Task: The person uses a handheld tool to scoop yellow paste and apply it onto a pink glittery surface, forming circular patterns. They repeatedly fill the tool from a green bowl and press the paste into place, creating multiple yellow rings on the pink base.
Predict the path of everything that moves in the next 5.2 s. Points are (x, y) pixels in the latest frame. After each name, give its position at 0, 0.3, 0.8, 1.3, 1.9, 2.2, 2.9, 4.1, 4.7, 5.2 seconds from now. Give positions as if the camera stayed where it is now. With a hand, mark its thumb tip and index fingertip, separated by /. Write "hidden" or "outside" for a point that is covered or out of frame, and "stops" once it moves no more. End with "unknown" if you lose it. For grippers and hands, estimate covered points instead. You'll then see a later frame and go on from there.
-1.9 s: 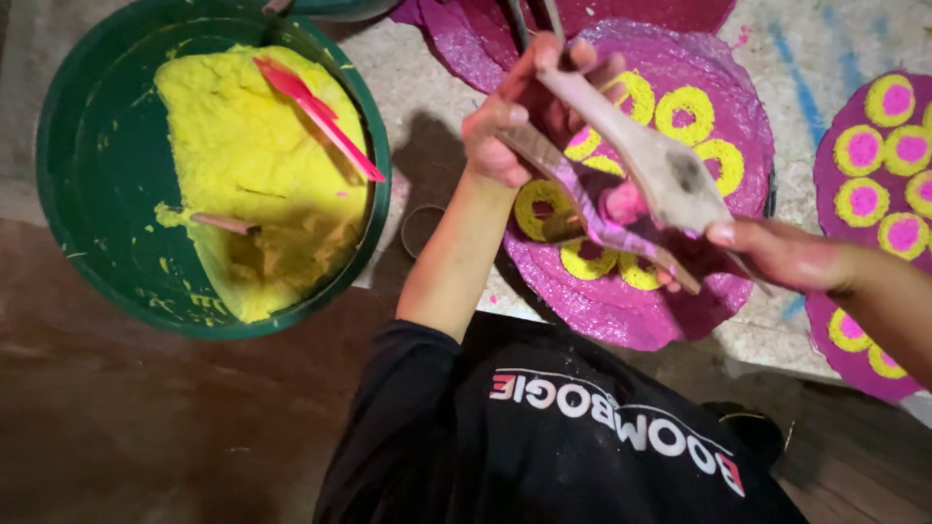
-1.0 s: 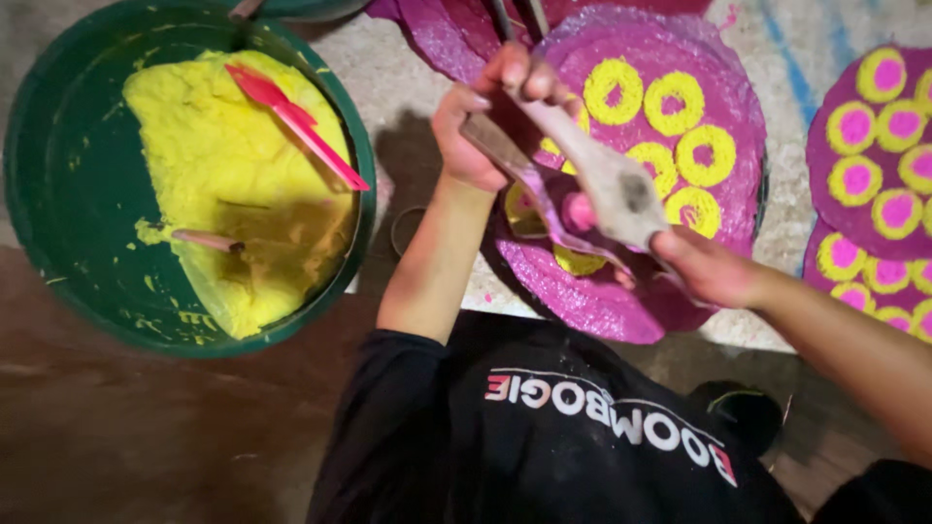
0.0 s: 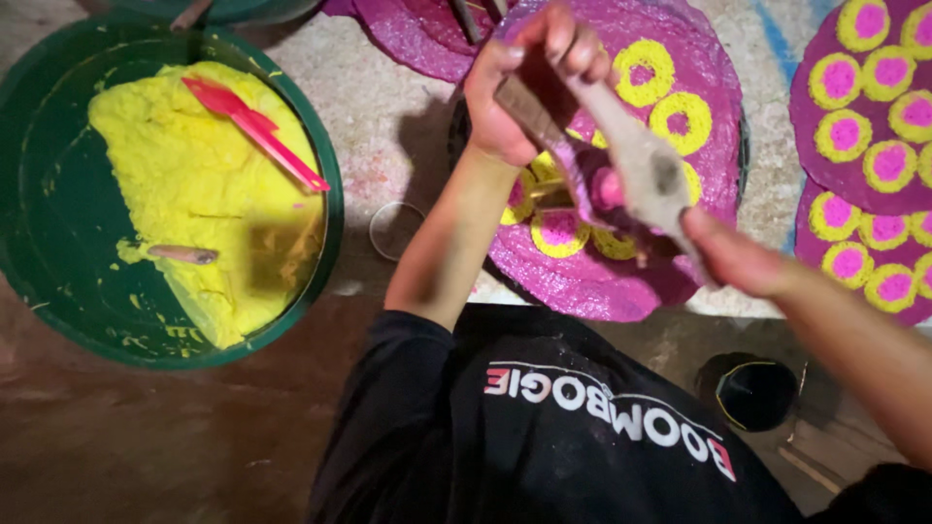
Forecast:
wooden press with pink dough: (638, 178) (635, 135) (605, 130) (702, 197) (707, 186) (783, 161) (736, 123) (752, 81) (727, 64) (683, 20)
left hand: (515, 51)/(542, 60) (511, 3)/(535, 10) outside/(516, 13) (599, 75)/(618, 86) (630, 41)/(648, 58) (690, 11)/(706, 28) outside outside outside outside
right hand: (687, 212)/(649, 225) (685, 164)/(657, 192) (647, 161)/(629, 182) (744, 233)/(723, 272) (731, 215)/(689, 260) (827, 201)/(784, 247) (762, 160)/(730, 193) (796, 124)/(775, 173) (757, 103)/(748, 126) (716, 58)/(711, 80)

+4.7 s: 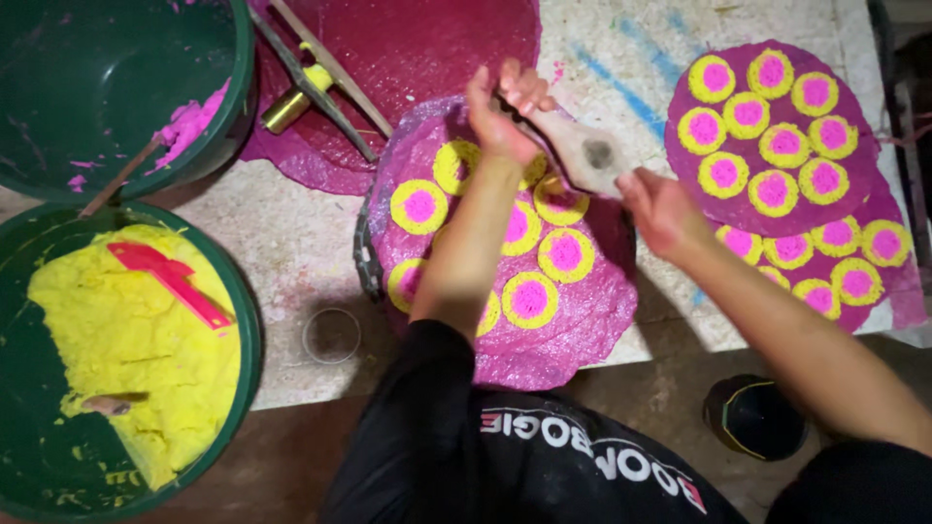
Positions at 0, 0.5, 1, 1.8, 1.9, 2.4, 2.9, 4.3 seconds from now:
wooden press with pink dough: (587, 154) (540, 129) (512, 135) (484, 125) (482, 122) (532, 85) (476, 25) (459, 22)
pink mat with yellow dough rings: (502, 245) (502, 245) (502, 245) (502, 245) (502, 245) (502, 245) (502, 245) (531, 246)
left hand: (484, 63)/(504, 89) (421, 36)/(449, 60) (393, 32)/(424, 58) (366, 49)/(385, 70) (368, 39)/(385, 60) (440, 104)/(436, 95) (381, 371)/(371, 346) (434, 267)/(430, 246)
right hand: (624, 178)/(630, 193) (578, 151)/(585, 164) (551, 151)/(558, 177) (526, 138)/(533, 145) (522, 137)/(530, 147) (568, 112)/(565, 139) (516, 54)/(527, 28) (640, 267)/(656, 262)

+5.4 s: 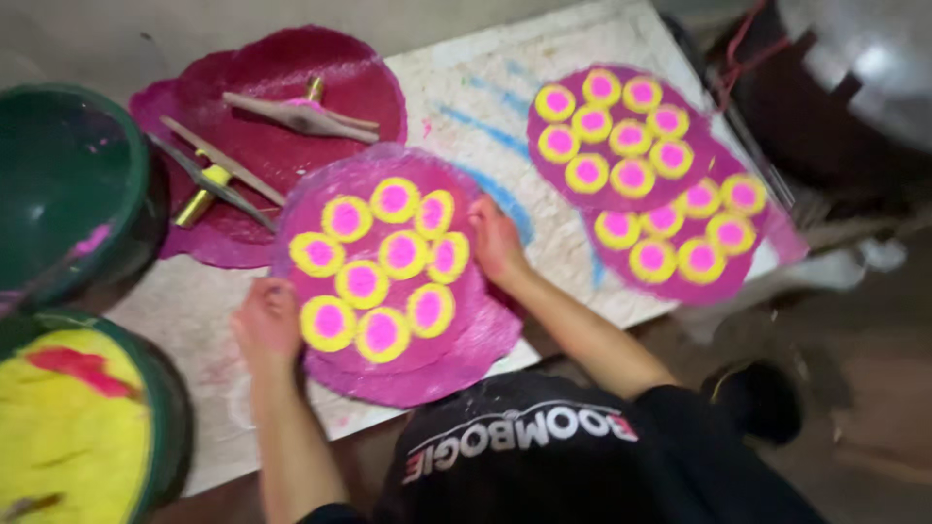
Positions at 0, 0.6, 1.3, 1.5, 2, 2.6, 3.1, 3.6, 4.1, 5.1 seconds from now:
pink mat with yellow dough rings: (386, 269) (509, 116) (559, 107) stops
plain glittery pink mat: (459, 357) (459, 357) (459, 357) (459, 357) (459, 357) (424, 289) (431, 293) (419, 286) (407, 263) (411, 261)
left hand: (287, 289)/(283, 289) (420, 88)/(421, 85) (445, 148)/(431, 128) (344, 284)/(324, 277) (329, 404)/(304, 400) (334, 385)/(342, 369) (376, 372)/(347, 370) (388, 384)/(350, 390) (336, 402)/(306, 392) (351, 356)/(335, 327)
right hand: (472, 213)/(473, 209) (641, 4)/(644, 3) (651, 114)/(653, 99) (588, 229)/(580, 216) (537, 190)/(533, 177) (530, 241)/(524, 235) (536, 269)/(537, 248) (459, 248)/(455, 211) (416, 184)/(415, 160) (441, 257)/(442, 237)

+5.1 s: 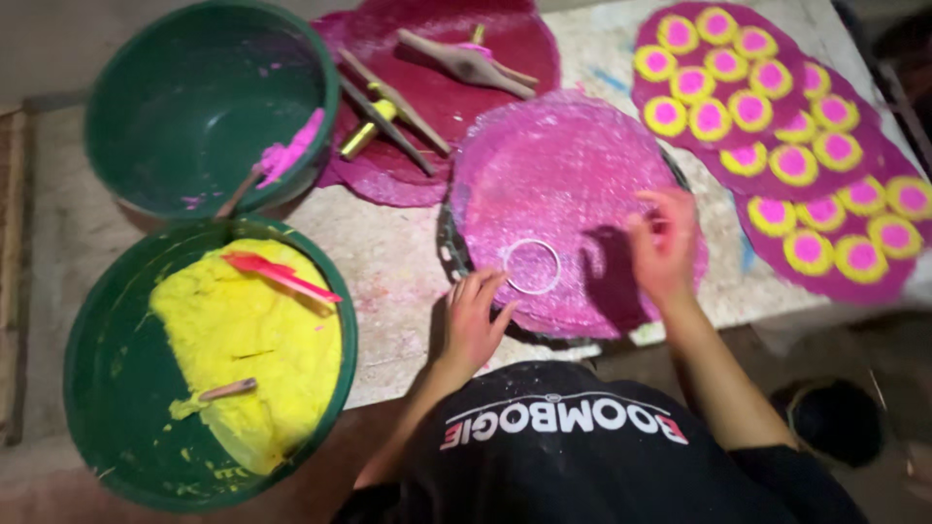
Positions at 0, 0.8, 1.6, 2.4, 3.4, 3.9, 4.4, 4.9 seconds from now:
wooden press with yellow dough: (382, 112) (384, 99) (566, 254) (576, 298) (573, 293) (554, 266) (543, 282) (518, 286)
left hand: (516, 304)/(506, 272) (420, 312)/(411, 293) (617, 327)/(606, 261) (627, 450)/(591, 427) (587, 387)/(562, 392) (405, 249)/(465, 190) (407, 260)/(435, 265) (398, 273)/(423, 281)
right hand: (631, 220)/(640, 198) (399, 121)/(404, 131) (600, 316)/(567, 318) (597, 343)/(575, 372) (613, 354)/(592, 374) (650, 331)/(619, 259) (580, 272)/(613, 311) (553, 286)/(595, 309)

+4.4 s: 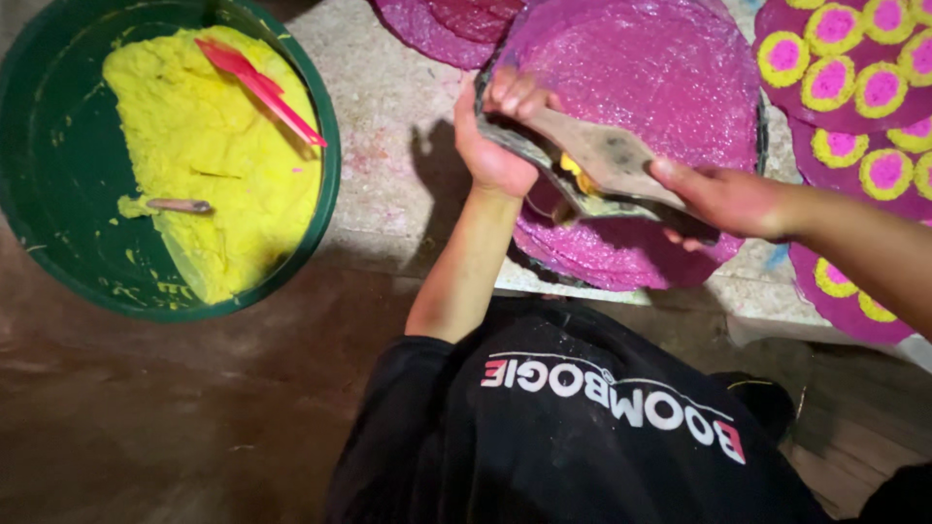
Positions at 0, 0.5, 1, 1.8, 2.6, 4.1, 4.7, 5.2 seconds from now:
wooden press with yellow dough: (604, 167) (572, 165) (556, 146) (743, 157) (852, 214) (353, 283) (65, 330) (33, 335)
white plastic ring: (550, 196) (550, 196) (550, 196) (552, 195) (592, 142) (610, 113) stops
wooden dough spatula: (176, 205) (176, 205) (176, 205) (176, 205) (176, 205) (176, 205) (156, 195) (205, 243)
left hand: (465, 83)/(495, 102) (443, 101)/(469, 121) (422, 63)/(453, 90) (534, 223)/(547, 199) (618, 199)/(610, 79) (379, 317)/(401, 304) (95, 306)/(23, 318) (57, 306)/outside
right hand: (652, 168)/(660, 225) (617, 174)/(644, 216) (601, 158)/(614, 182) (811, 217)/(734, 222) (853, 298)/(753, 288) (412, 204)/(342, 207) (194, 223)/(192, 208) (227, 244)/(221, 235)

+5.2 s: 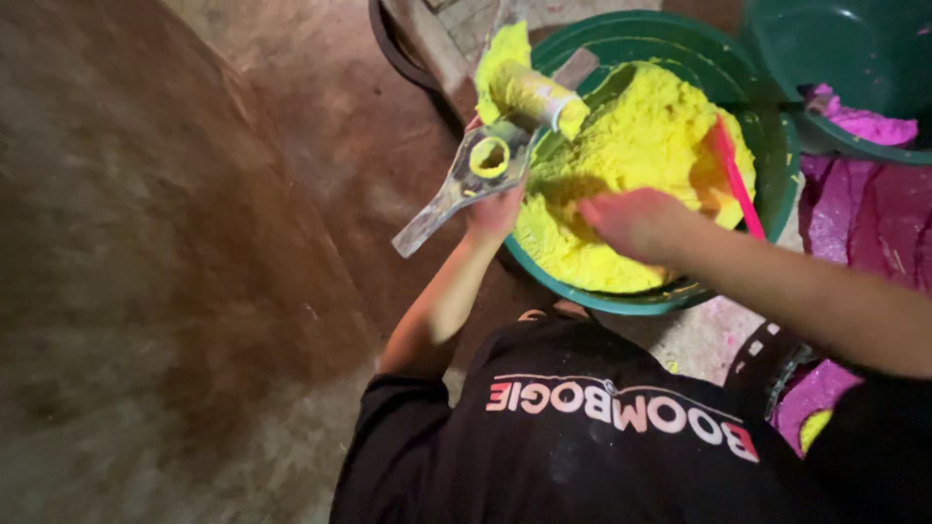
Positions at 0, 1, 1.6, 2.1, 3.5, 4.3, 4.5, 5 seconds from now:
wooden press with yellow dough: (492, 148) (630, 227) (621, 167) (650, 163) (634, 233) (616, 214) (607, 189) (630, 174)
wooden dough spatula: (580, 208) (701, 268) (683, 289) (675, 280) (737, 273) (703, 265) (742, 225) (696, 227)
left hand: (526, 153)/(503, 123) (645, 242)/(676, 196) (641, 205)/(650, 145) (656, 173)/(663, 112) (642, 264)/(661, 198) (619, 239)/(633, 170) (627, 204)/(629, 145) (637, 205)/(642, 150)
right hand: (602, 228)/(594, 216) (728, 284)/(724, 267) (690, 313)/(694, 273) (696, 313)/(691, 278) (760, 309)/(753, 286) (738, 304)/(730, 282) (778, 291)/(770, 235) (704, 258)/(706, 229)

